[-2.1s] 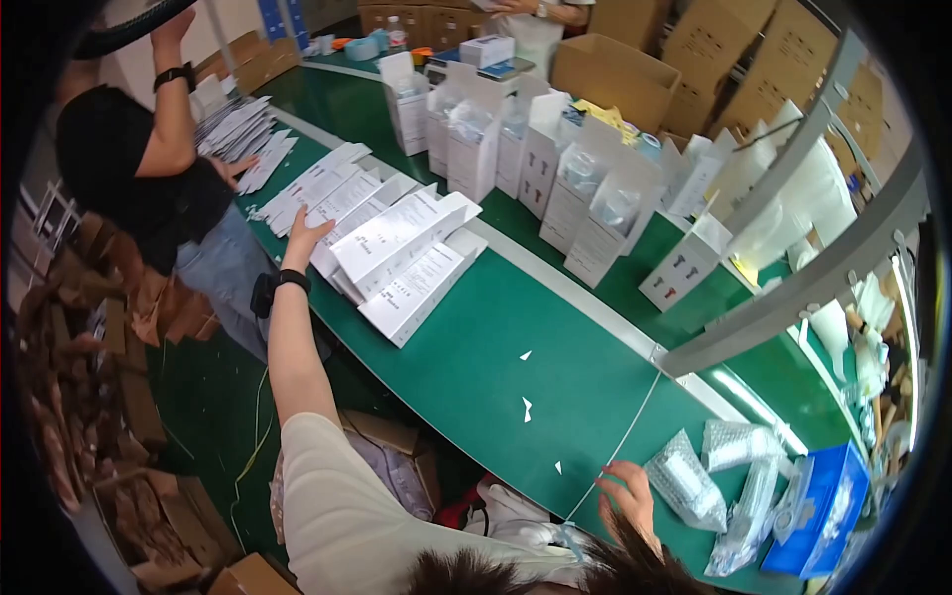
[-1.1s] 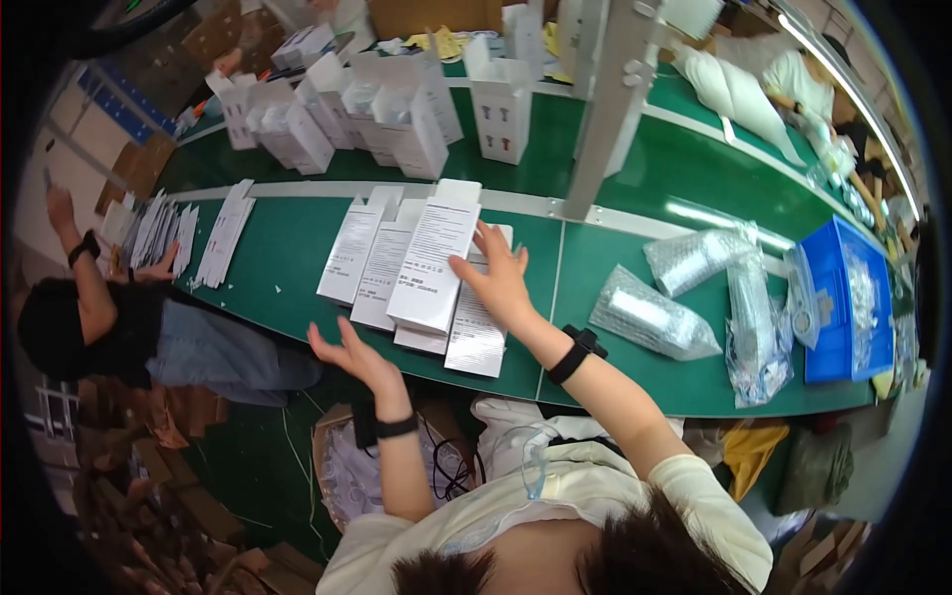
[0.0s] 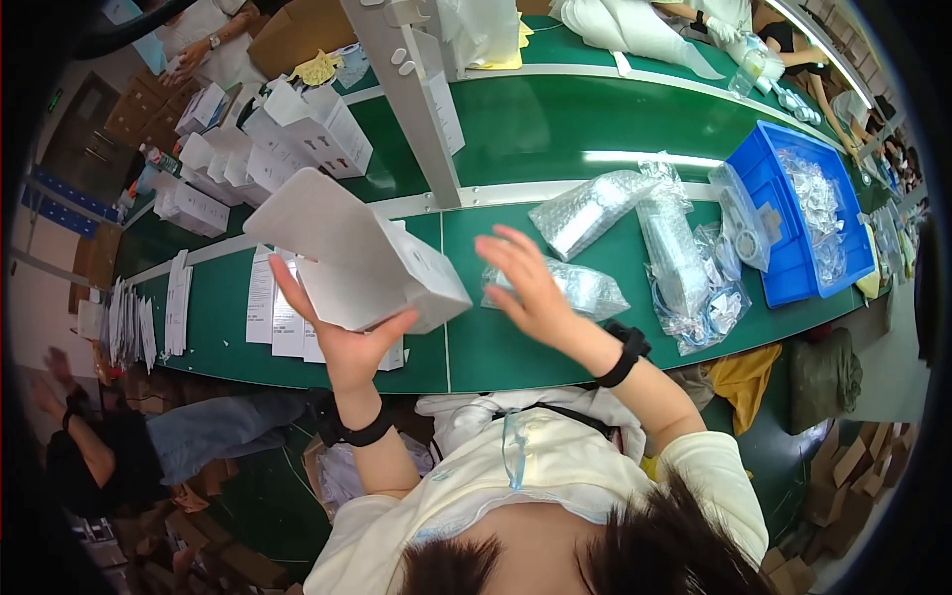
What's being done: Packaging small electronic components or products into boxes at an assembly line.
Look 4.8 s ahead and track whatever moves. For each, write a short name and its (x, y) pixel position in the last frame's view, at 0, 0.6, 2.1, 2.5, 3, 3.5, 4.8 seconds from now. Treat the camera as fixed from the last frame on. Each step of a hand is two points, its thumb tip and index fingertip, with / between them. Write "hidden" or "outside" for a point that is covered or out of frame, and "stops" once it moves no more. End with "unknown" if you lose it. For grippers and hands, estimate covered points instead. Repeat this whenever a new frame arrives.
white product box: (364, 265) (413, 267) (510, 236) (534, 259) (526, 273) (502, 269) (526, 157)
white product box: (387, 354) (387, 354) (387, 354) (387, 354) (387, 354) (387, 354) (379, 306)
bubble-wrapped product: (573, 290) (551, 288) (518, 260) (523, 269) (523, 269) hidden hidden
clear accessory bag: hidden hidden hidden (728, 263) (704, 198) (494, 284) (540, 155)
left hand: (415, 314)/(290, 250) (440, 287)/(367, 259) (522, 287)/(457, 254) (510, 298)/(480, 247) (468, 275)/(456, 267) (472, 266)/(466, 258) (413, 340)/(385, 296)
right hand: (490, 299)/(477, 253) (516, 308)/(505, 263) (522, 281)/(519, 243) (725, 259)/(734, 245) (730, 208)/(731, 204) (532, 303)/(513, 281) (534, 231)/(535, 144)

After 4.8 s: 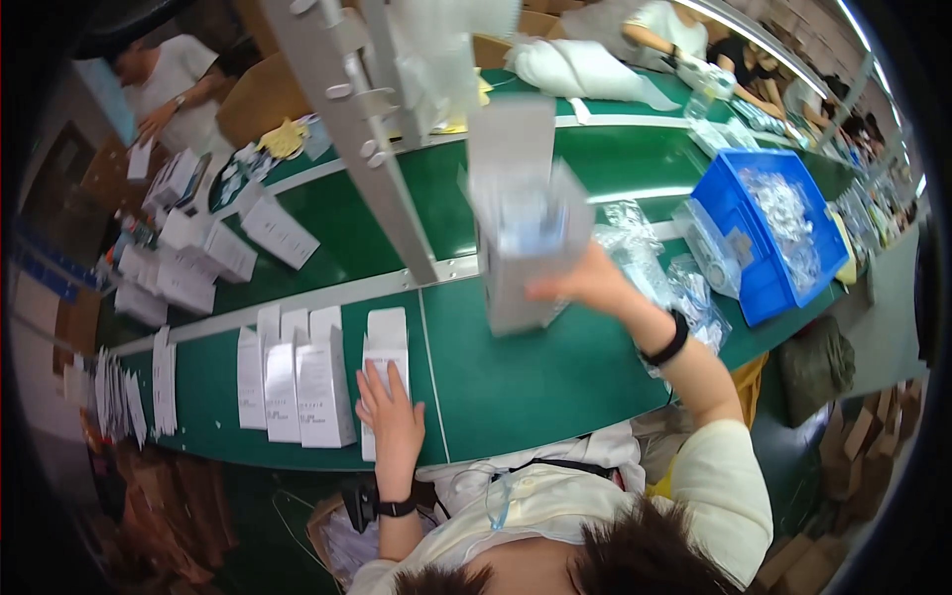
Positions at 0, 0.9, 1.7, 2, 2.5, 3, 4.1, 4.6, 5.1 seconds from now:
white product box: (524, 238) (549, 166) stops
white product box: (385, 379) (450, 346) (589, 295) (574, 303) (611, 302) (586, 307) (570, 143) (593, 152) (593, 152)
white product box: (321, 390) (321, 390) (321, 390) (321, 390) (321, 390) (321, 390) (502, 362) (505, 362) (544, 286)
bubble-wrapped product: (643, 271) (644, 282) (625, 243) (538, 310) (538, 310) hidden hidden hidden hidden
bubble-wrapped product: (593, 262) (593, 262) (593, 262) (593, 262) (593, 262) (593, 262) (593, 262) (591, 261) (676, 231)
clear accessory bag: hidden hidden hidden (720, 286) (695, 279) (547, 312) hidden hidden hidden
left hand: (418, 406)/(387, 368) (448, 380)/(341, 327) (564, 336)/(533, 292) (539, 331)/(477, 313) (527, 330)/(499, 293) (500, 297)/(487, 293) (501, 424)/(486, 358) (507, 352)/(477, 301) (560, 310)/(527, 271)
right hand: (530, 299)/(520, 214) (641, 282)/(646, 261) (618, 251)/(663, 226) (576, 310)/(581, 287) (691, 283)/(700, 275) (552, 320)/(540, 302) (552, 155)/(583, 116) (576, 289)/(541, 270) (676, 202)/(726, 181)

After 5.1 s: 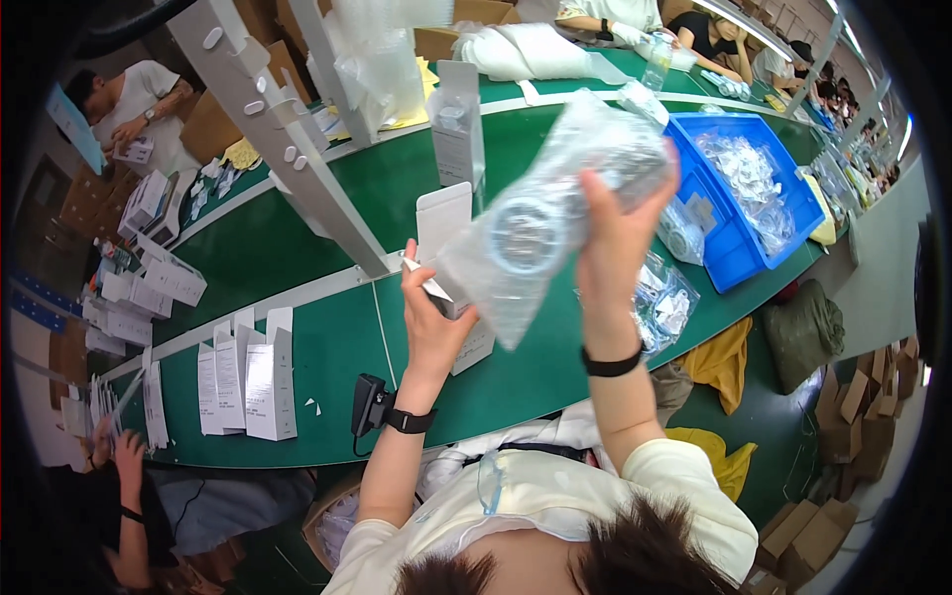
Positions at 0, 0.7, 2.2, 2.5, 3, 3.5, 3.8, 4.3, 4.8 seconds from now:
white product box: (451, 283) (462, 288) (433, 311) (428, 316) (424, 309) (413, 303) (414, 301) (451, 166) (422, 154)
white product box: (269, 384) (269, 384) (269, 384) (269, 384) (269, 384) (269, 384) (258, 374) (348, 388) (356, 403)
bubble-wrapped product: (553, 208) (509, 240) (425, 302) (425, 302) (425, 302) (425, 302) (425, 302) hidden hidden
clear accessory bag: hidden (665, 288) (562, 223) (430, 313) (427, 304) (436, 291) (437, 301) (455, 160) hidden
left hand: (485, 304)/(440, 267) (501, 305)/(445, 300) (431, 306)/(418, 303) (422, 292)/(411, 291) (415, 300)/(405, 295) (406, 304)/(389, 291) (283, 378)/(238, 346) (376, 415)/(334, 369) (356, 397)/(313, 359)
right hand: (584, 172)/(655, 141) (472, 250)/(497, 202) (577, 236)/(564, 202) (474, 302)/(450, 298) (464, 348)/(449, 324) (468, 347)/(452, 323) (467, 338)/(466, 263) (470, 215)/(478, 149) (517, 194)/(522, 158)

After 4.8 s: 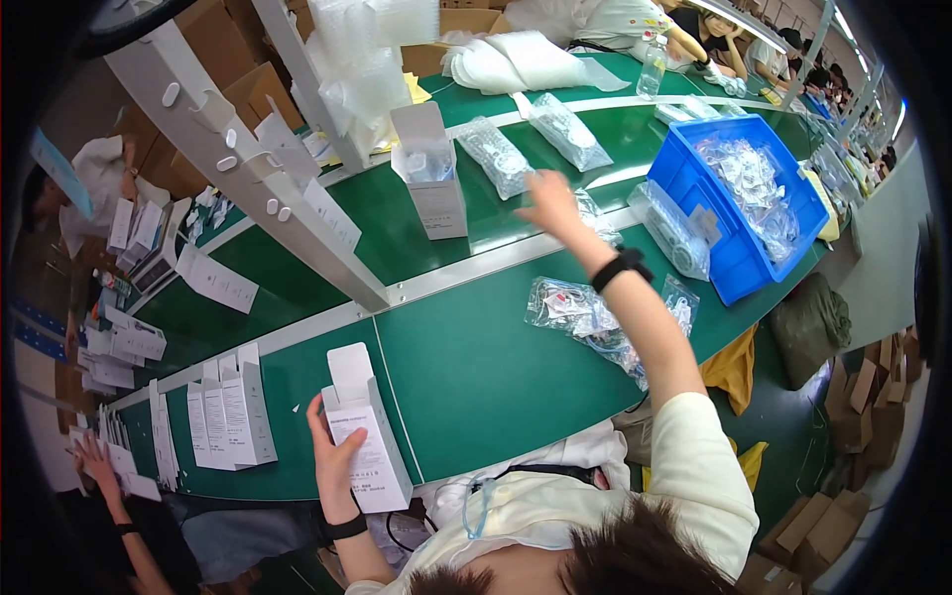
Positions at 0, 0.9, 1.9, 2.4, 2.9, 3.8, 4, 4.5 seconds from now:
white product box: (366, 439) (477, 293) (483, 323) (510, 317) (490, 324) (480, 336) (481, 335) (487, 325)
bubble-wrapped product: (669, 229) (586, 240) (495, 332) stops
clear accessory bag: (559, 303) (559, 303) (559, 303) (559, 303) (558, 299) (492, 318) (488, 314) (504, 303)
left hand: (365, 432)/(320, 393) (523, 335)/(465, 302) (520, 347)/(454, 322) (524, 348)/(473, 307) (509, 348)/(459, 303) (468, 313)/(460, 311) (468, 310)/(459, 310) (368, 326)/(349, 320)
right hand: (522, 214)/(526, 176) (608, 231)/(661, 173) (527, 319)/(519, 281) (556, 282)/(543, 261) (576, 299)/(562, 267) (509, 329)/(501, 320) (510, 342)/(512, 329) (507, 357)/(513, 298)

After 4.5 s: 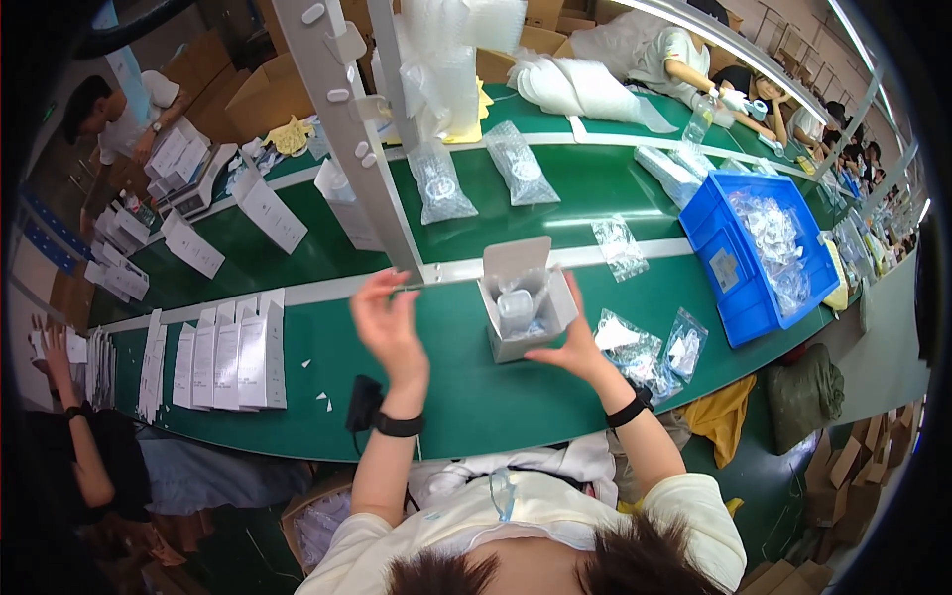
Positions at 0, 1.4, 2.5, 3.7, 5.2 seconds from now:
white product box: (522, 308) (396, 135) stops
white product box: (262, 357) (262, 357) (262, 357) (269, 354) (452, 296)
white product box: (226, 361) (226, 361) (226, 361) (235, 359) (361, 368)
white product box: (204, 361) (204, 361) (204, 361) (210, 361) (319, 376)
white product box: (184, 364) (184, 364) (184, 364) (188, 363) (282, 378)
bubble-wrapped product: (519, 164) (477, 169) (524, 300) (510, 334) (530, 350)
bubble-wrapped product: (439, 181) (439, 181) (327, 202) (583, 284) (583, 284)
left hand: (407, 292)/(391, 283) (361, 196)/(346, 179) (369, 229)/(362, 212) (208, 348)/(183, 348) (465, 342)/(417, 275)
right hand: (526, 349)/(542, 294) (499, 198)/(501, 166) (543, 353)/(533, 312) (378, 380)/(366, 335) (511, 324)/(517, 270)

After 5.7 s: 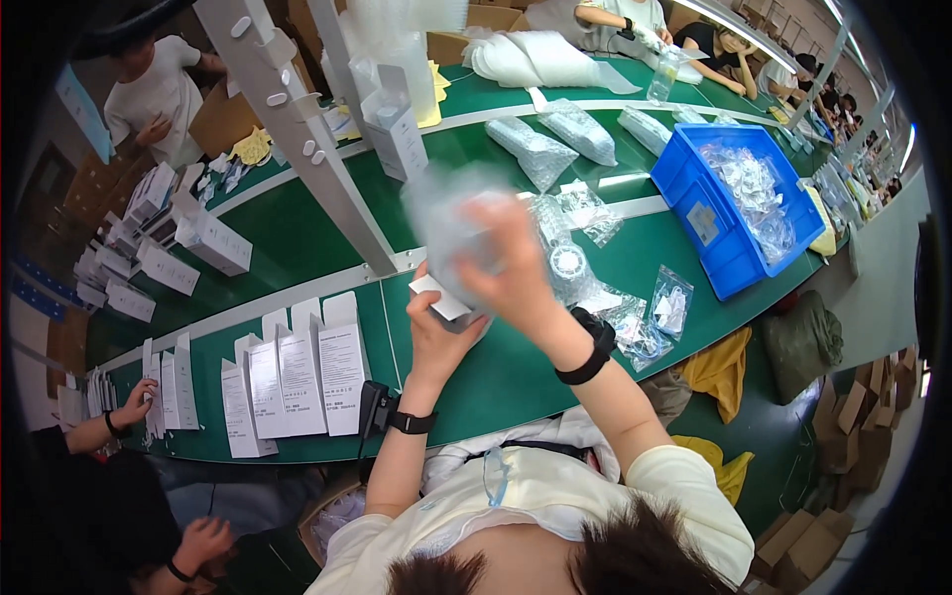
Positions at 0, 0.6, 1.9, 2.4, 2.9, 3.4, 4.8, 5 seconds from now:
white product box: (451, 295) (432, 307) (453, 163) (378, 139) stops
white product box: (342, 372) (342, 372) (342, 372) (342, 372) (342, 372) (342, 372) (480, 270) (472, 271)
bubble-wrapped product: (458, 231) (438, 317) hidden hidden hidden hidden hidden hidden
bubble-wrapped product: (561, 253) (561, 253) (561, 253) (561, 253) (561, 253) (561, 253) (608, 196) (522, 203)
bubble-wrapped product: (530, 152) (530, 152) (530, 152) (530, 152) (530, 152) (510, 133) hidden (646, 237)
bubble-wrapped product: (577, 131) (577, 131) (577, 131) (577, 131) (515, 124) (538, 139) hidden (653, 203)
clear accessory bag: (671, 302) (669, 298) (451, 140) hidden hidden hidden hidden hidden
left hand: (482, 319)/(432, 295) (443, 342)/(402, 309) (396, 358)/(354, 326) (389, 376)/(361, 341) (389, 377)/(364, 344) (389, 376)/(364, 341) (483, 308)/(446, 276) (481, 305)/(442, 275)
right hand: (473, 252)/(491, 197) (665, 288)/(682, 266) (457, 209)/(472, 147) (425, 198)/(431, 144) (483, 158)/(500, 126) (515, 173)/(511, 139) (612, 184)/(627, 145) (533, 212)/(579, 167)

